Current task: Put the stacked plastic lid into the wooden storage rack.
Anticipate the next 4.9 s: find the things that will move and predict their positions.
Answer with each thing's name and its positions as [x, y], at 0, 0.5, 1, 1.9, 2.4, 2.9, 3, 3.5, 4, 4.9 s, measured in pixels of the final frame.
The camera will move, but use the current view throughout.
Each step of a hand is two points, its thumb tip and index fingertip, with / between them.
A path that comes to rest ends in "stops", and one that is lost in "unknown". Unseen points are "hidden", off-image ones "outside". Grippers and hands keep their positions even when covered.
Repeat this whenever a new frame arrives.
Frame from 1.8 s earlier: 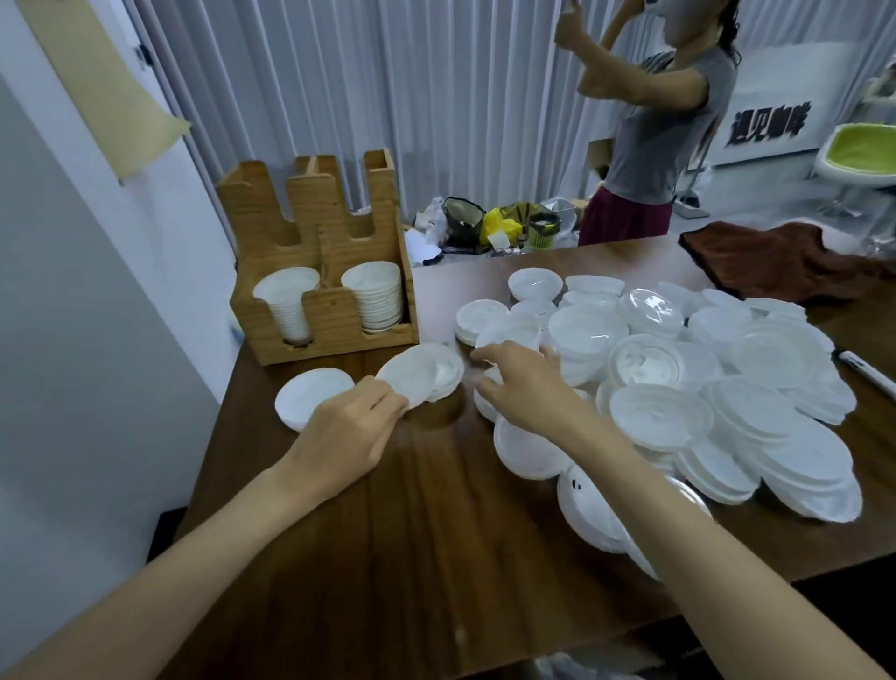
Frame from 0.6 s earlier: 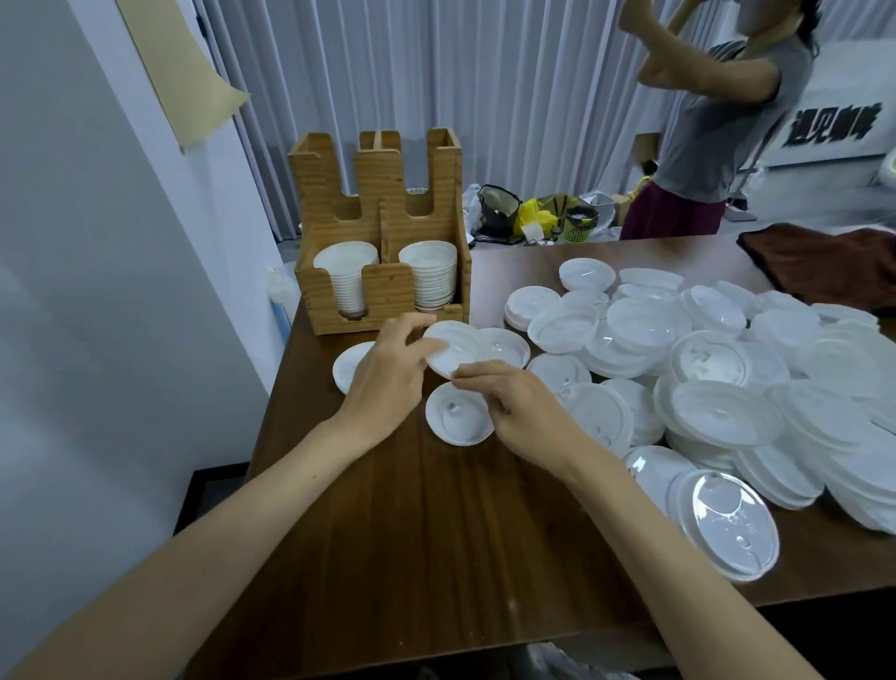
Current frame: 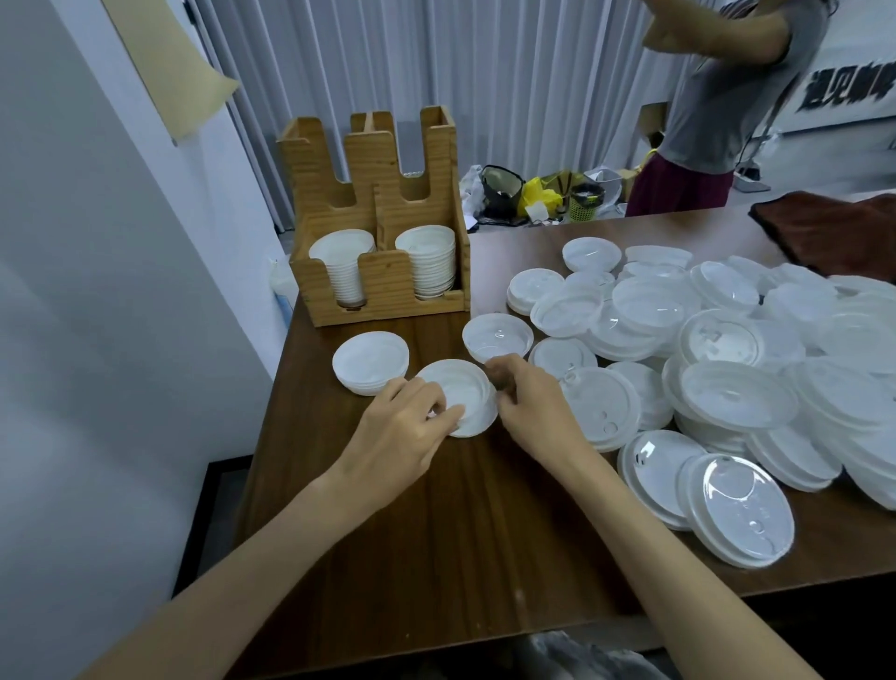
small white plastic lid: [452, 391] [461, 400] [464, 397] [436, 391] [428, 394] [440, 402] [445, 404] [446, 417] stops
translucent plastic lid: [498, 336] [498, 336] [498, 336] [498, 336] [498, 336] [498, 336] [498, 336] [456, 324] [368, 320] [349, 349]
left hand: [444, 419]/[455, 410] [455, 438]/[467, 422] [458, 419]/[462, 394] [435, 358]/[436, 353] [409, 375]/[413, 364] [419, 392]/[416, 388] [424, 394]/[420, 382] [397, 353]/[404, 343] [353, 344]/[356, 331] [365, 379]/[376, 372]
right hand: [493, 389]/[481, 368] [491, 397]/[481, 374] [491, 394]/[477, 386] [443, 366]/[443, 363] [436, 361]/[431, 358] [451, 356]/[467, 358] [471, 345]/[479, 347] [477, 356]/[470, 353] [394, 339]/[383, 335] [404, 341]/[403, 323]

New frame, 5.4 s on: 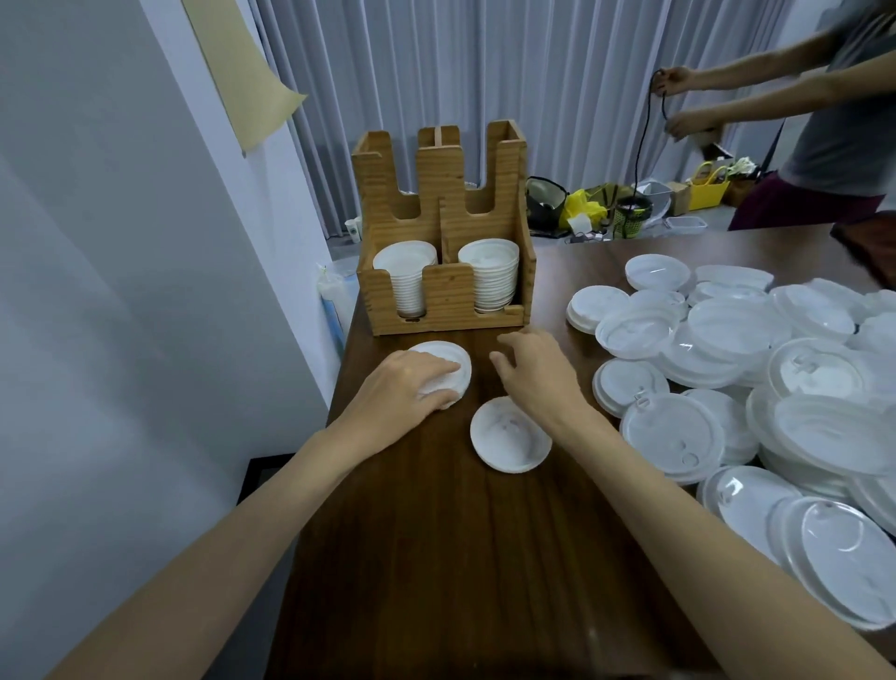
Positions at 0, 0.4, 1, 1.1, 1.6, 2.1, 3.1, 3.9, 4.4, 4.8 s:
translucent plastic lid: [637, 331] [647, 320] [499, 319] [479, 321] [417, 333] [433, 357] [424, 359] [421, 363] stops
left hand: [454, 388]/[457, 357] [543, 381]/[547, 363] [495, 349]/[493, 343] [475, 359]/[474, 351] [404, 374]/[418, 359] [419, 386]/[434, 370] [399, 394]/[426, 379] [393, 403]/[425, 384] [410, 394]/[443, 379] [462, 368]/[490, 340]
right hand: [495, 346]/[497, 338] [623, 365]/[614, 365] [554, 350]/[524, 342] [548, 332]/[535, 315] [475, 345]/[474, 332] [441, 404]/[459, 315] [408, 402]/[436, 305] [411, 405]/[442, 293] [413, 416]/[429, 303] [510, 373]/[519, 324]

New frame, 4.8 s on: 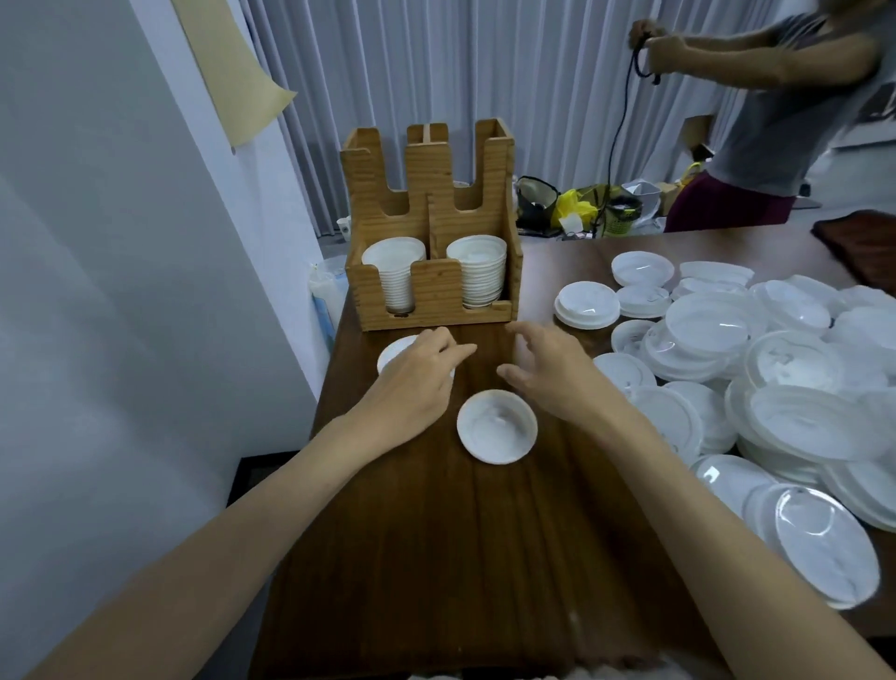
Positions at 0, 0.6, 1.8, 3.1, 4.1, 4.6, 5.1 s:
large translucent plastic lid: [661, 426] [641, 422] [416, 349] [413, 357] stops
small white plastic lid: [623, 376] [623, 376] [623, 376] hidden [524, 363] [510, 379] [500, 421]
left hand: [448, 361]/[476, 334] [651, 462]/[638, 367] [417, 372]/[425, 356] [493, 385]/[506, 363] [507, 357]/[495, 362] [500, 417]/[503, 384] [475, 458]/[496, 436]
right hand: [496, 366]/[505, 318] [665, 397]/[656, 374] [425, 404]/[445, 308] [560, 354]/[583, 331] [544, 331]/[538, 321] [526, 386]/[523, 366] [532, 421]/[530, 418]

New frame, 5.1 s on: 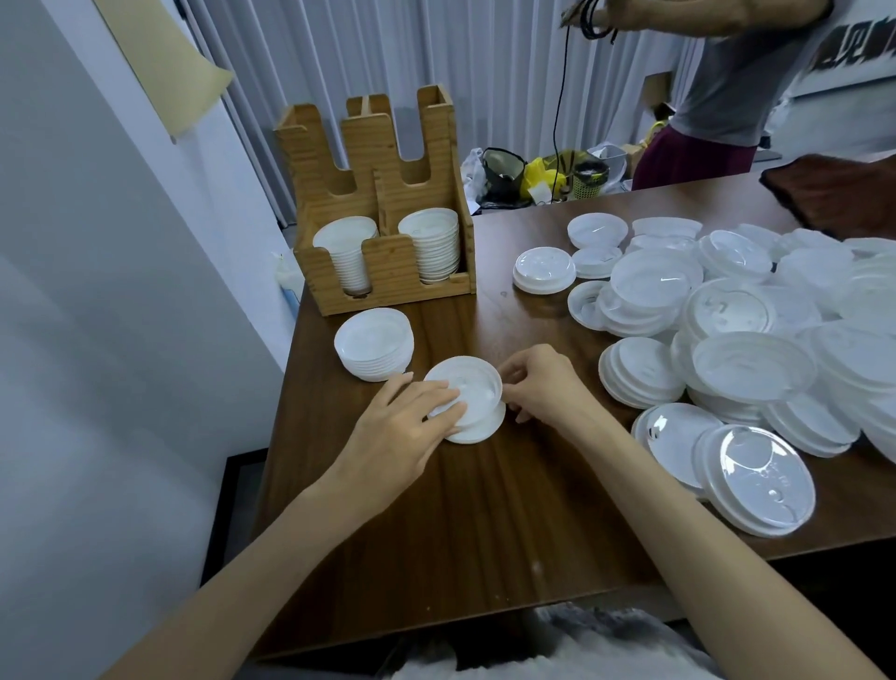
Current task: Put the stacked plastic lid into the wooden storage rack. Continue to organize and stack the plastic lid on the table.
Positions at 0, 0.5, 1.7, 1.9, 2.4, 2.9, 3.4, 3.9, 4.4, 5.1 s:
small white plastic lid: [462, 391] [465, 403] [473, 372] [481, 381] [444, 273] [422, 187] [423, 196] [429, 206] [431, 209] [424, 213]
left hand: [440, 429]/[458, 406] [451, 432]/[464, 417] [458, 367]/[457, 358] [468, 371]/[466, 360] [430, 266]/[424, 268] [404, 186]/[399, 187] [394, 204]/[395, 193] [392, 202]/[399, 207] [429, 205]/[428, 229] [465, 255]/[473, 254]
right hand: [493, 389]/[492, 386] [504, 386]/[485, 386] [479, 356]/[486, 350] [476, 354]/[477, 360] [453, 291]/[474, 266] [444, 186]/[433, 165] [460, 203]/[459, 189] [435, 235]/[455, 199] [441, 235]/[448, 206] [503, 289]/[529, 248]

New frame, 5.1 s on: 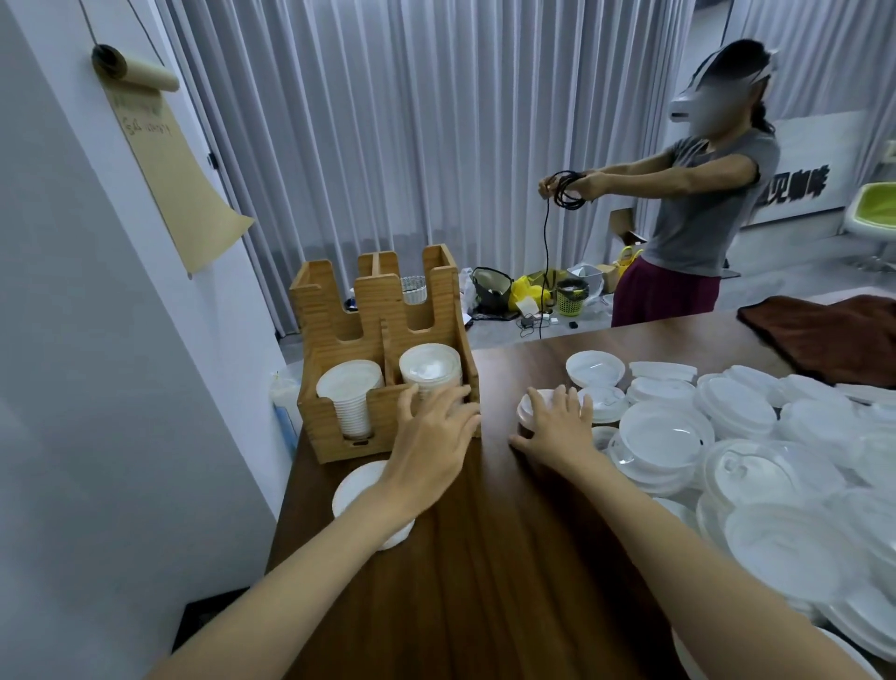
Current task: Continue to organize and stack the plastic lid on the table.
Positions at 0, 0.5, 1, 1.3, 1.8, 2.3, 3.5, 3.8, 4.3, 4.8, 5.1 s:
glossy translucent plastic lid: [546, 408] [540, 433] [503, 468] [452, 475] [340, 446] [335, 476] [365, 521] [377, 516] stops
small white plastic lid: hidden [548, 473] [548, 473] [548, 473] [548, 473] [548, 473] [548, 473] [549, 469] [521, 511] stops
large translucent plastic lid: [665, 433] [665, 433] [665, 433] [665, 433] [665, 433] [665, 433] [665, 433] [665, 433] [665, 433] [654, 439] [559, 434]
left hand: [473, 412]/[479, 407] [502, 461]/[510, 450] [499, 485]/[486, 436] [454, 500]/[436, 457] [349, 468]/[356, 449] [340, 506]/[346, 476] [391, 549]/[396, 510] [420, 540]/[413, 492] [547, 475]/[554, 457] [612, 452]/[612, 435] [520, 433]/[529, 406]
right hand: [508, 434]/[532, 390] [511, 452]/[544, 396] [515, 413]/[502, 447] [481, 439]/[460, 447] [436, 450]/[433, 435] [411, 494]/[412, 477] [416, 487]/[421, 485] [515, 493]/[522, 505] [577, 502]/[586, 522] [662, 477]/[654, 485] [632, 436]/[631, 407]

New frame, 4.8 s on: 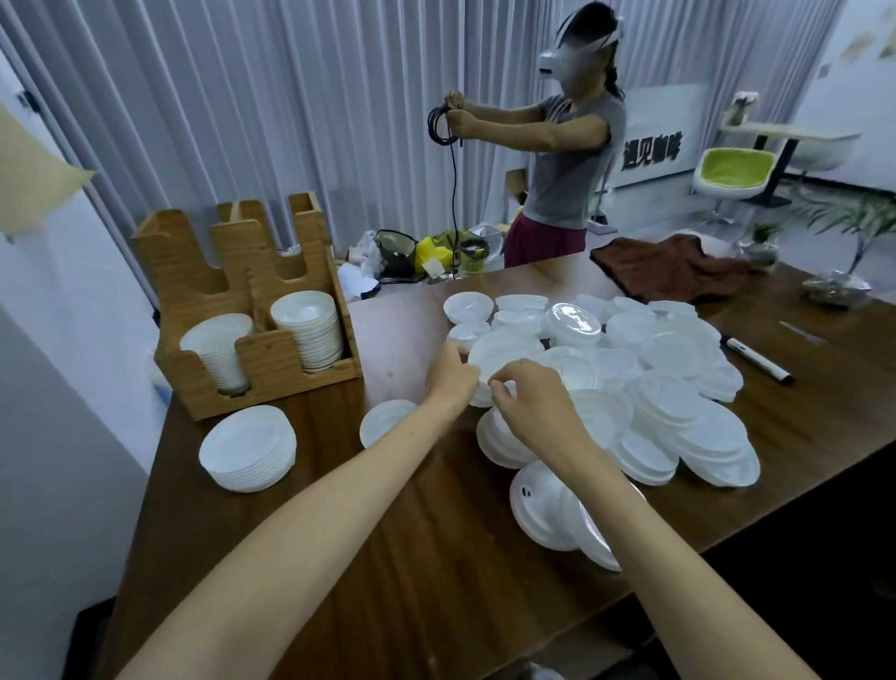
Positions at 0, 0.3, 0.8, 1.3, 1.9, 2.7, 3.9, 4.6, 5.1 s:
large translucent plastic lid: [504, 355] [424, 360] [288, 398] [227, 407] [239, 437] [245, 435] [245, 435] [245, 435] hidden
translucent plastic lid: hidden hidden [487, 368] [487, 368] [487, 368] [487, 368] [411, 354] [216, 396] [241, 425]
left hand: [471, 370]/[472, 356] [387, 361]/[395, 336] [244, 386]/[251, 354] [237, 440]/[250, 409] [247, 454]/[261, 425] [332, 435]/[328, 392] [387, 369]/[405, 379] [227, 408]/[230, 390] [266, 436]/[275, 420]
right hand: [502, 380]/[499, 389] [475, 348]/[475, 325] [312, 390]/[307, 392] [285, 374]/[277, 401] [289, 424]/[285, 421] [362, 386]/[365, 390] [383, 376]/[428, 311] [258, 452]/[286, 367] [252, 467]/[271, 400]

